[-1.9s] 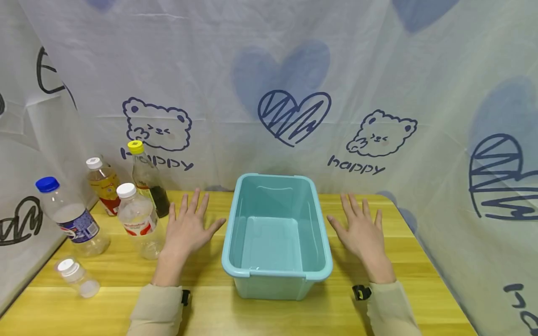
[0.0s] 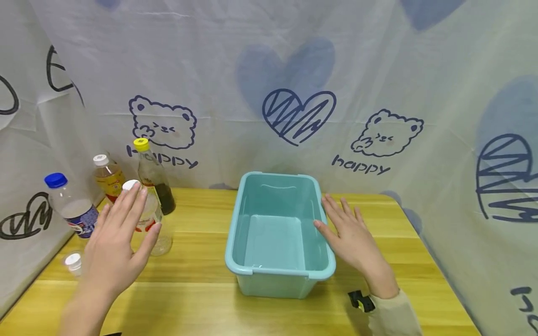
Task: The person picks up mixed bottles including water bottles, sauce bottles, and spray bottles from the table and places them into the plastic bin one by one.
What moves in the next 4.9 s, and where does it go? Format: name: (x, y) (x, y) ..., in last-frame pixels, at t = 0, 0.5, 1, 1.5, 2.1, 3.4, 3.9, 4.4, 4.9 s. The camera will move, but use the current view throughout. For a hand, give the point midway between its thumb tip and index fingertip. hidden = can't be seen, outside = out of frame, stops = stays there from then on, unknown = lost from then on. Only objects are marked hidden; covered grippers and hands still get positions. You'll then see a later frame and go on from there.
small clear bottle with white cap: (78, 269) (78, 269) (78, 269) (78, 269) (86, 273) (154, 232) (192, 206) (235, 191) (267, 191)
left hand: (159, 204) (104, 219) (89, 234) (96, 250) (93, 254) (157, 217) (193, 193) (234, 180) (266, 181)

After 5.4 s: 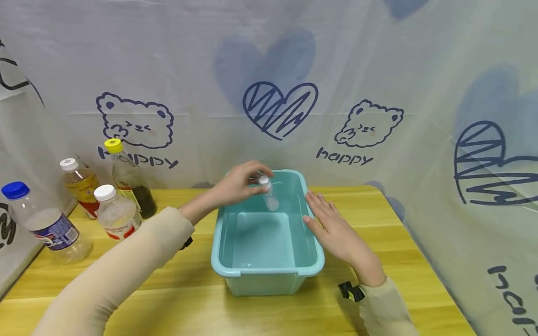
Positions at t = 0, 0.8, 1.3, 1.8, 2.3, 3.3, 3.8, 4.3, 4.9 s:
small clear bottle with white cap: (269, 193) (276, 205) stops
left hand: (270, 183) (279, 193) (279, 196) (279, 197) (274, 182) (164, 174) (103, 187) (103, 195) (114, 200)

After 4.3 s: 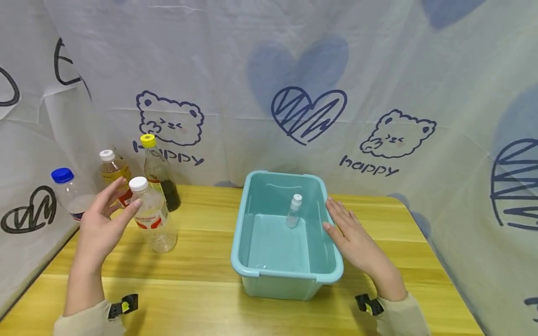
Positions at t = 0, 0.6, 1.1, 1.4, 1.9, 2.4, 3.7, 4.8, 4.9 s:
white-capped water bottle with red and white label: (152, 215) (154, 214) (155, 215) (155, 215) (156, 213) (163, 208) (202, 175) (253, 151) (258, 152)
left hand: (137, 187) (146, 192) (149, 194) (150, 194) (151, 193) (158, 189) (197, 156) (247, 132) (252, 134)

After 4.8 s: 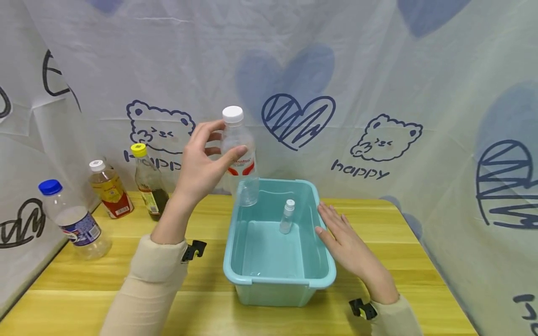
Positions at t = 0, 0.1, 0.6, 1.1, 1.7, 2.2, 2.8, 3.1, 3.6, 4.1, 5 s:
white-capped water bottle with red and white label: (240, 158) (245, 159) (266, 174) (270, 189) (268, 199) (265, 203) stops
left hand: (236, 139) (242, 141) (265, 156) (271, 172) (269, 183) (266, 185) (264, 184) (263, 183) (260, 180) (237, 173) (155, 180)

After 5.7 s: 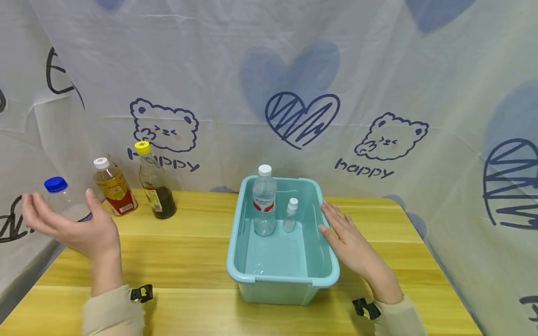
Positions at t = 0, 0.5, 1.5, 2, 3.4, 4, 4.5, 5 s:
blue-capped clear bottle with blue label: (73, 207) (73, 207) (75, 216) (76, 215) (123, 188) (156, 180) (180, 171) (210, 164)
left hand: (71, 189) (67, 202) (76, 206) (78, 205) (117, 176) (150, 169) (175, 164) (201, 156)

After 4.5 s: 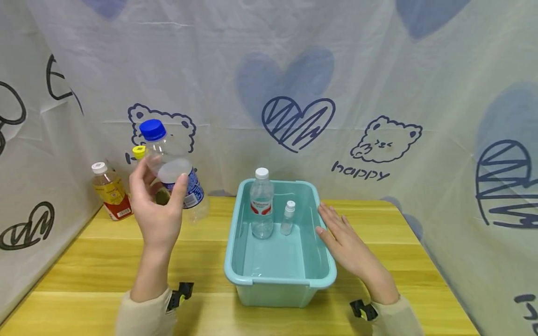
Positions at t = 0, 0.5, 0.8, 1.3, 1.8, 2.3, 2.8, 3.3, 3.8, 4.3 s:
blue-capped clear bottle with blue label: (177, 174) (207, 166) (224, 168) (259, 178) (290, 198) (295, 220) (294, 226) (294, 224) stops
left hand: (173, 167) (199, 159) (217, 162) (251, 171) (284, 186) (292, 208) (291, 215) (291, 211) (290, 210) (287, 205)

